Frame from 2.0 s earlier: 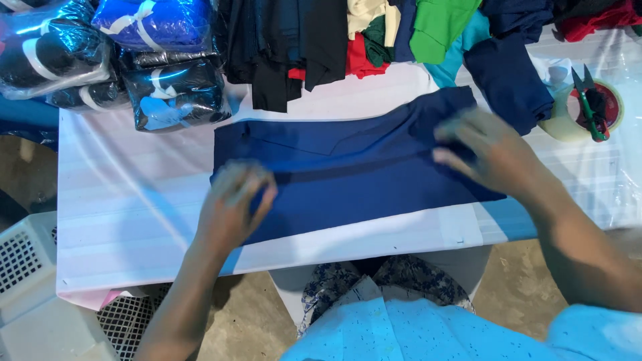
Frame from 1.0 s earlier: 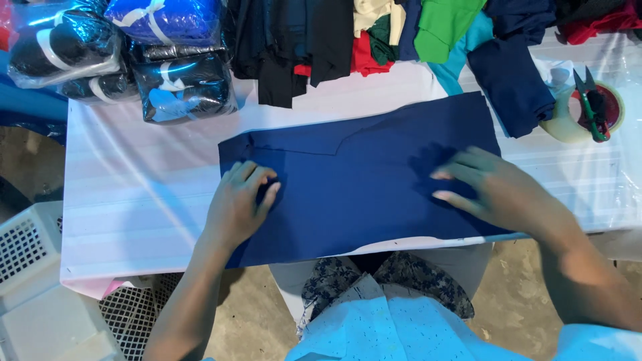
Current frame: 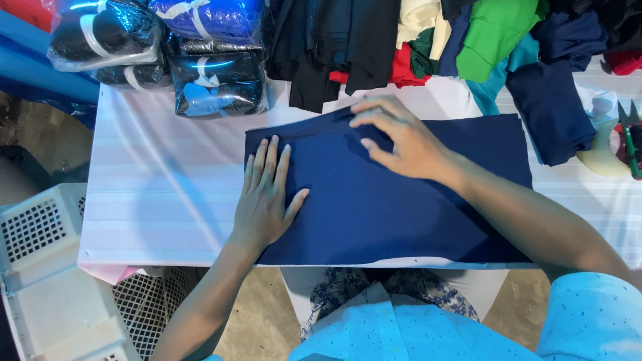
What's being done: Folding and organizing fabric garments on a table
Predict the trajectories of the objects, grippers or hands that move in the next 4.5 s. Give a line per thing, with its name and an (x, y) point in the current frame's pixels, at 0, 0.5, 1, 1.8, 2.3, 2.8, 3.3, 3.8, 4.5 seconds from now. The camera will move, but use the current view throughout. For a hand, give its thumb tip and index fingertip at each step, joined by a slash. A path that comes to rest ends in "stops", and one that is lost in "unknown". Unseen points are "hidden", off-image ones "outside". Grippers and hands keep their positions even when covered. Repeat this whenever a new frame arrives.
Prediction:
smaller folded navy fabric piece: (551, 110) (551, 110) (551, 110) (551, 110) (551, 110) (551, 110) (551, 110) (551, 110) (545, 92)
left hand: (307, 187)/(289, 148) (322, 170)/(324, 151) (319, 165)/(314, 128) (367, 251)/(365, 188) (358, 248)/(357, 194) (328, 187)/(314, 138) (313, 183)/(290, 137) (305, 185)/(280, 139) (430, 204)/(442, 151)
right hand: (363, 141)/(351, 128) (355, 142)/(339, 135) (368, 181)/(354, 142) (424, 235)/(440, 170) (422, 232)/(447, 169) (465, 182)/(489, 130) (463, 185)/(486, 135) (482, 175)/(510, 130) (534, 104)/(559, 90)

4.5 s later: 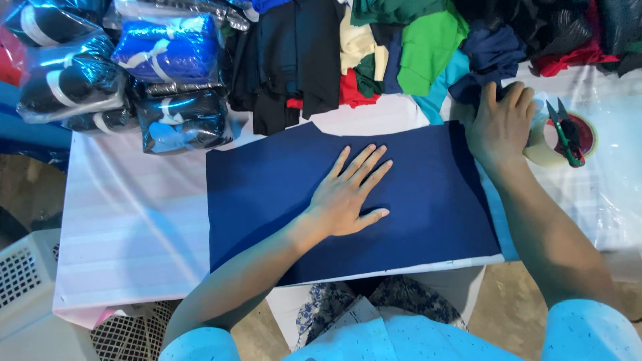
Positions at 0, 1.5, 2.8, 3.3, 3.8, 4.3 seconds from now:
smaller folded navy fabric piece: (481, 97) (345, 175) (310, 175) (308, 187) stops
left hand: (390, 209)/(393, 160) (321, 150)/(328, 127) (322, 210)/(323, 189) (281, 223)/(272, 211) (289, 241)/(277, 233) (324, 222)/(306, 174)
right hand: (475, 109)/(493, 95) (366, 165)/(353, 160) (350, 181)/(341, 176) (351, 183)/(343, 178) (351, 182)/(342, 179) (334, 223)/(326, 214)

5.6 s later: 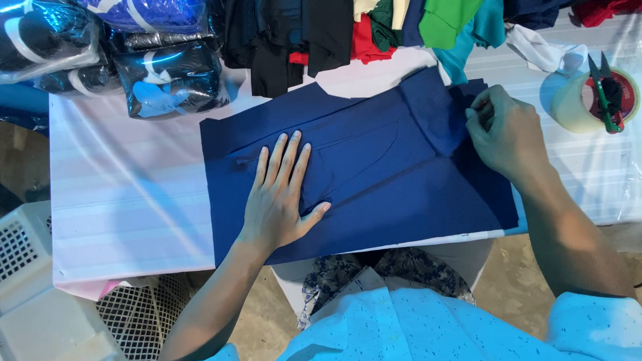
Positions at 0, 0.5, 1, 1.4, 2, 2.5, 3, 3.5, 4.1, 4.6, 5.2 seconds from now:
smaller folded navy fabric piece: (356, 150) (354, 152) (356, 166) (366, 161) (458, 148) (345, 172) (355, 200) (342, 179) (341, 179) (329, 184) (332, 183)
left hand: (333, 203)/(311, 147) (331, 205)/(311, 149) (426, 135)/(450, 109) (449, 129)/(465, 119) (483, 134)/(511, 100) (334, 98)/(324, 88) (240, 167)/(239, 153) (237, 168)/(216, 149) (275, 221)/(276, 202) (198, 227)/(198, 226) (276, 202)/(268, 183)
right hand: (471, 115)/(475, 107) (427, 146)/(445, 124) (454, 139)/(470, 129) (458, 136)/(468, 132) (388, 195)/(379, 164) (397, 261)/(351, 201) (440, 213)/(446, 211) (425, 127)/(448, 140) (411, 202)/(411, 188) (420, 218)/(415, 210) (417, 157)/(415, 136)

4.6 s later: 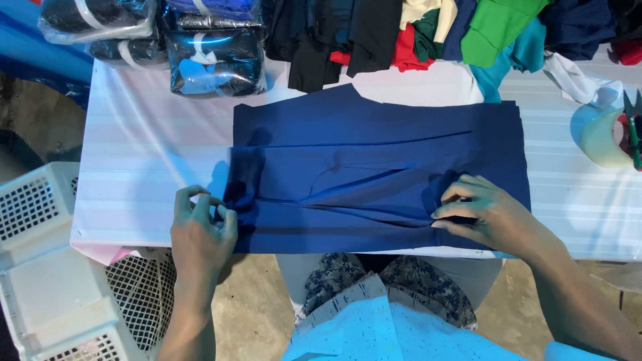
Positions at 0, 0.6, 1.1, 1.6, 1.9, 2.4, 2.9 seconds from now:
smaller folded navy fabric piece: (353, 185) (355, 184) (353, 183) (342, 184) (342, 190) (341, 192) (335, 173)
left hand: (220, 209)/(221, 207) (298, 194)/(293, 175) (284, 200)/(288, 170) (212, 182)/(197, 192) (243, 185)/(238, 174) (270, 179)/(273, 175) (272, 117)/(273, 98)
right hand: (438, 230)/(434, 221) (441, 170)/(442, 149) (417, 187)/(421, 175) (395, 235)/(402, 239) (401, 236)/(388, 237) (409, 165)/(408, 148) (404, 168)/(409, 150)

